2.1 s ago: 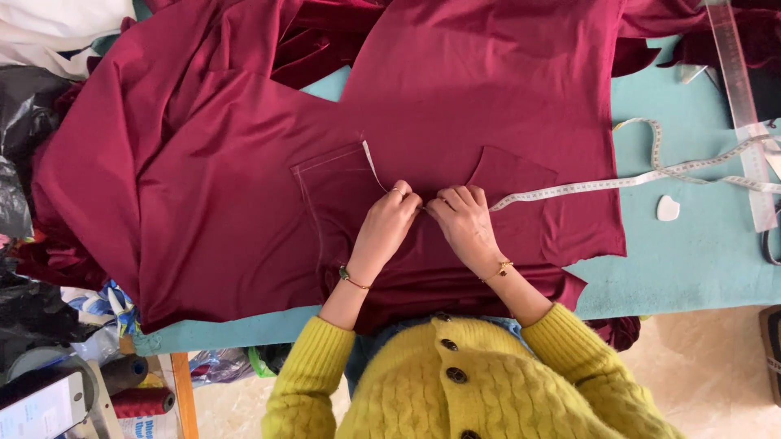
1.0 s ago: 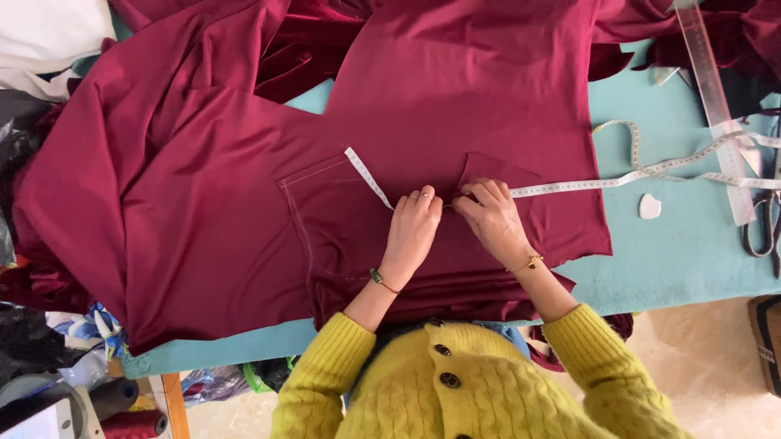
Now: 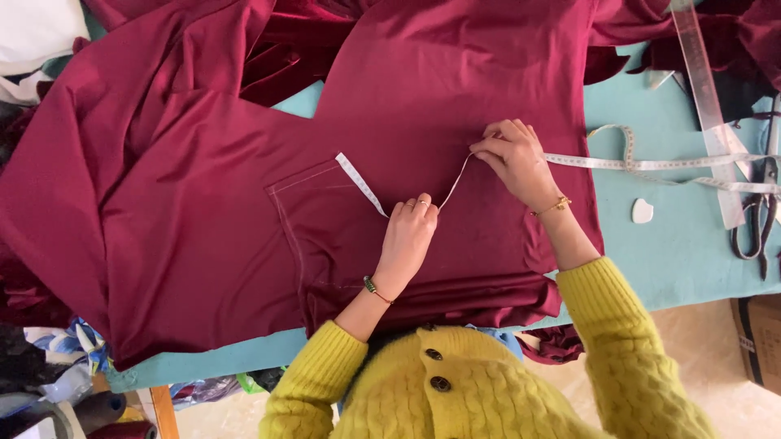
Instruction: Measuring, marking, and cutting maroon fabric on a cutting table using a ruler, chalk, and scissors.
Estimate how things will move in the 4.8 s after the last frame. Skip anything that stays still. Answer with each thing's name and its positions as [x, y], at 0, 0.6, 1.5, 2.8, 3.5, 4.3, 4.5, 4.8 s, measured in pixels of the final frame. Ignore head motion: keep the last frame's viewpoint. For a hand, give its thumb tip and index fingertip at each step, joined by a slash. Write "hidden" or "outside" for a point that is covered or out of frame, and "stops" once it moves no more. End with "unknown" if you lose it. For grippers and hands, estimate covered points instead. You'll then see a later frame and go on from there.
white measuring tape: [604, 163] [603, 158] [592, 157] [587, 157] [578, 158] [578, 136] stops
cut maroon fabric piece with chalk lines: hidden hidden hidden hidden outside outside [129, 49] [307, 219]
left hand: [430, 210]/[428, 218] [431, 210]/[426, 219] [422, 210]/[426, 221] [427, 211]/[425, 221] [190, 18]/outside outside [205, 154]/[189, 194] [373, 288]/[372, 281]
right hand: [475, 155]/[474, 152] [481, 150]/[478, 151] [485, 152]/[478, 152] [487, 152]/[477, 149] [493, 156]/[483, 150] [561, 164]/[562, 150] [560, 167]/[557, 147] [555, 173]/[551, 155]

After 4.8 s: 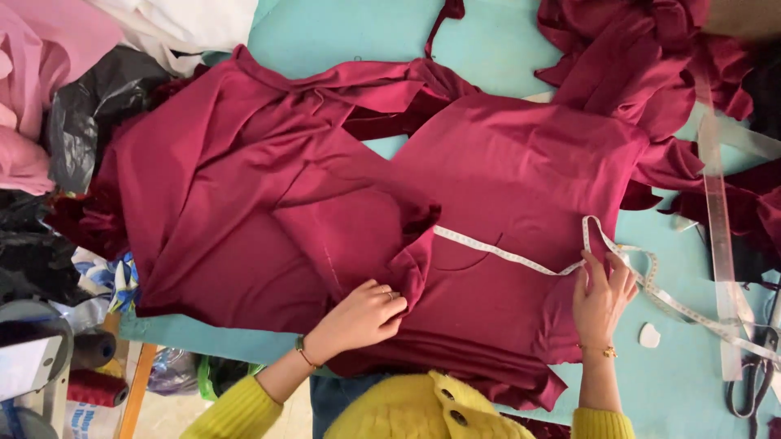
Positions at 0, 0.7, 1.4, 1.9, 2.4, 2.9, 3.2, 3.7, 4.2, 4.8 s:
white measuring tape: [614, 249] [610, 252] [610, 252] [610, 252] [610, 252] [610, 252] [603, 246] [602, 255] [611, 311] [600, 306]
cut maroon fabric piece with chalk lines: [360, 238] [460, 327] [354, 257] [369, 264] [390, 269] [389, 274] [400, 288] stops
left hand: [400, 317]/[399, 310] [419, 342]/[453, 337] [274, 274]/[273, 268] [439, 311]/[457, 283] [355, 227]/[347, 246] [406, 368]/[400, 349] [432, 318]/[429, 299] [449, 275]/[446, 278] [427, 226]/[423, 232] [442, 250]/[440, 250]
right hand: [583, 272]/[583, 255] [462, 318]/[473, 258] [468, 303]/[464, 278] [443, 325]/[451, 313] [474, 262]/[476, 260] [478, 286]/[474, 275] [477, 268]/[481, 254] [453, 288]/[452, 287] [478, 313]/[480, 310] [451, 278]/[452, 276]

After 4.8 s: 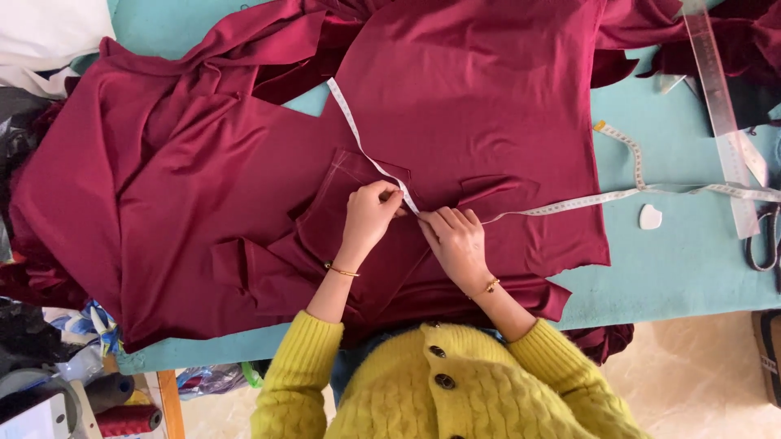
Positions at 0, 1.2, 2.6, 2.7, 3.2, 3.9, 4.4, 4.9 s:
white measuring tape: [586, 201] [573, 209] [572, 208] [572, 207] [570, 208] [579, 206] [628, 187] [670, 136]
cut maroon fabric piece with chalk lines: [378, 250] [378, 250] [378, 250] [378, 250] [378, 250] [378, 250] [378, 250] [374, 233]
left hand: [404, 192]/[405, 193] [387, 180]/[389, 180] [403, 183]/[402, 189] [403, 184]/[401, 189] [402, 183]/[401, 188] [401, 186]/[400, 191] [341, 220]/[325, 196] [359, 245]/[335, 254]
right hand: [422, 219]/[423, 216] [488, 271]/[496, 266] [454, 222]/[453, 215] [455, 221]/[453, 215] [455, 222]/[453, 218] [454, 224]/[454, 220] [696, 176]/[694, 159] [497, 209]/[505, 180]

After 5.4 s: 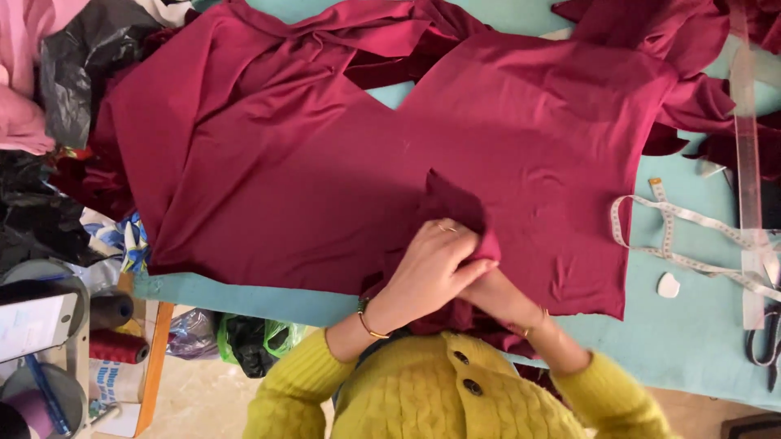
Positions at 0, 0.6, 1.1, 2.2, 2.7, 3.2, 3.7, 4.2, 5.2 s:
white tailor's chalk: [668, 285] [668, 285] [668, 285] [670, 282] [675, 278] [735, 198] outside outside [659, 296]
clear plastic ruler: [747, 177] [747, 177] [747, 177] [747, 177] [747, 177] [758, 166] outside outside [581, 304]
cut maroon fabric piece with chalk lines: [449, 219] [394, 50] [394, 50] [394, 50] [394, 50] [394, 50] [394, 50] [394, 50] hidden
left hand: [492, 267]/[473, 258] [389, 284]/[368, 251] [478, 318]/[477, 277] [630, 349]/[635, 336] [616, 331]/[630, 296] [622, 336]/[642, 308] [622, 338]/[640, 309] [609, 337]/[618, 318] [502, 319]/[485, 292]
right hand: [442, 307]/[442, 257] [470, 170]/[480, 131] [621, 311]/[639, 306] [659, 298]/[677, 278] [677, 279]/[686, 274] [740, 193]/[751, 204] outside unknown

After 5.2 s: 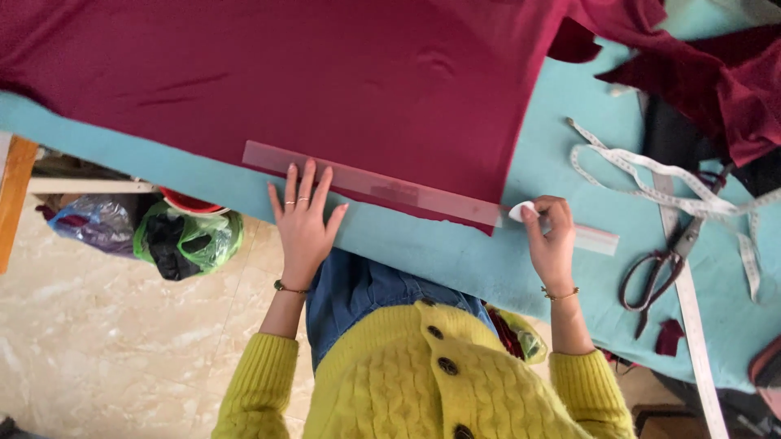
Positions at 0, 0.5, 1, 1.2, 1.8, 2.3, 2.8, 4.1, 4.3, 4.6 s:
clear plastic ruler: [430, 199] [409, 189] [394, 187] [394, 187] [392, 190] [376, 185] [369, 182] [359, 181] stops
left hand: [346, 203]/[331, 169] [324, 189]/[304, 157] [306, 179]/[286, 155] [305, 178]/[286, 155] [304, 177]/[283, 155] [303, 174]/[262, 151] [296, 169]/[253, 147] [294, 166]/[247, 147] [291, 164]/[246, 146] [287, 164]/[244, 146]

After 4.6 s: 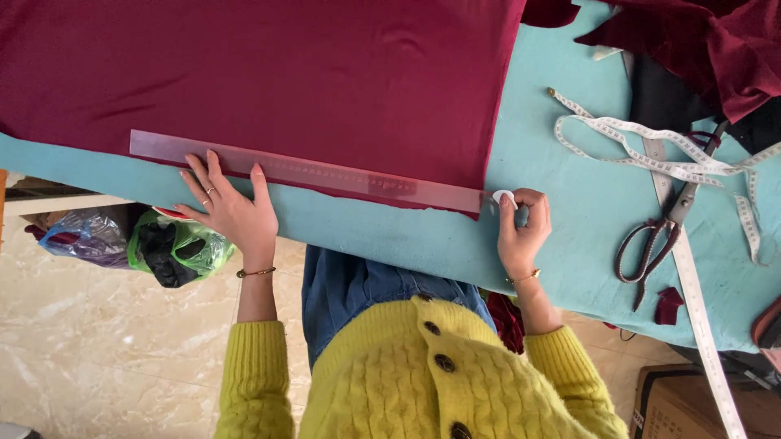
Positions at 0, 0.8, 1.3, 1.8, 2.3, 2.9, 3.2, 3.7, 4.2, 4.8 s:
white tailor's chalk: [503, 198] [361, 166] [301, 181] [301, 180] [293, 179] [279, 169] [159, 123] [176, 133] [275, 148] [340, 163]
clear plastic ruler: [332, 177] [322, 186] [324, 177] [324, 179] [321, 177] [316, 175] [313, 177] [319, 179] [323, 181] [338, 180]
left hand: [258, 166]/[210, 152] [254, 177]/[205, 158] [235, 197]/[213, 157] [231, 199]/[214, 158] [230, 197]/[213, 157] [229, 197]/[212, 156] [220, 193]/[204, 162] [226, 194]/[212, 160] [282, 206]/[264, 172] [333, 221]/[327, 184]
right hand: [507, 195]/[513, 201] [362, 164]/[368, 163] [292, 176]/[298, 179] [293, 176]/[301, 177] [288, 176]/[294, 179] [274, 167]/[280, 167] [160, 123]/[153, 116] [188, 138]/[183, 139] [275, 150]/[269, 141] [400, 174]/[403, 176]

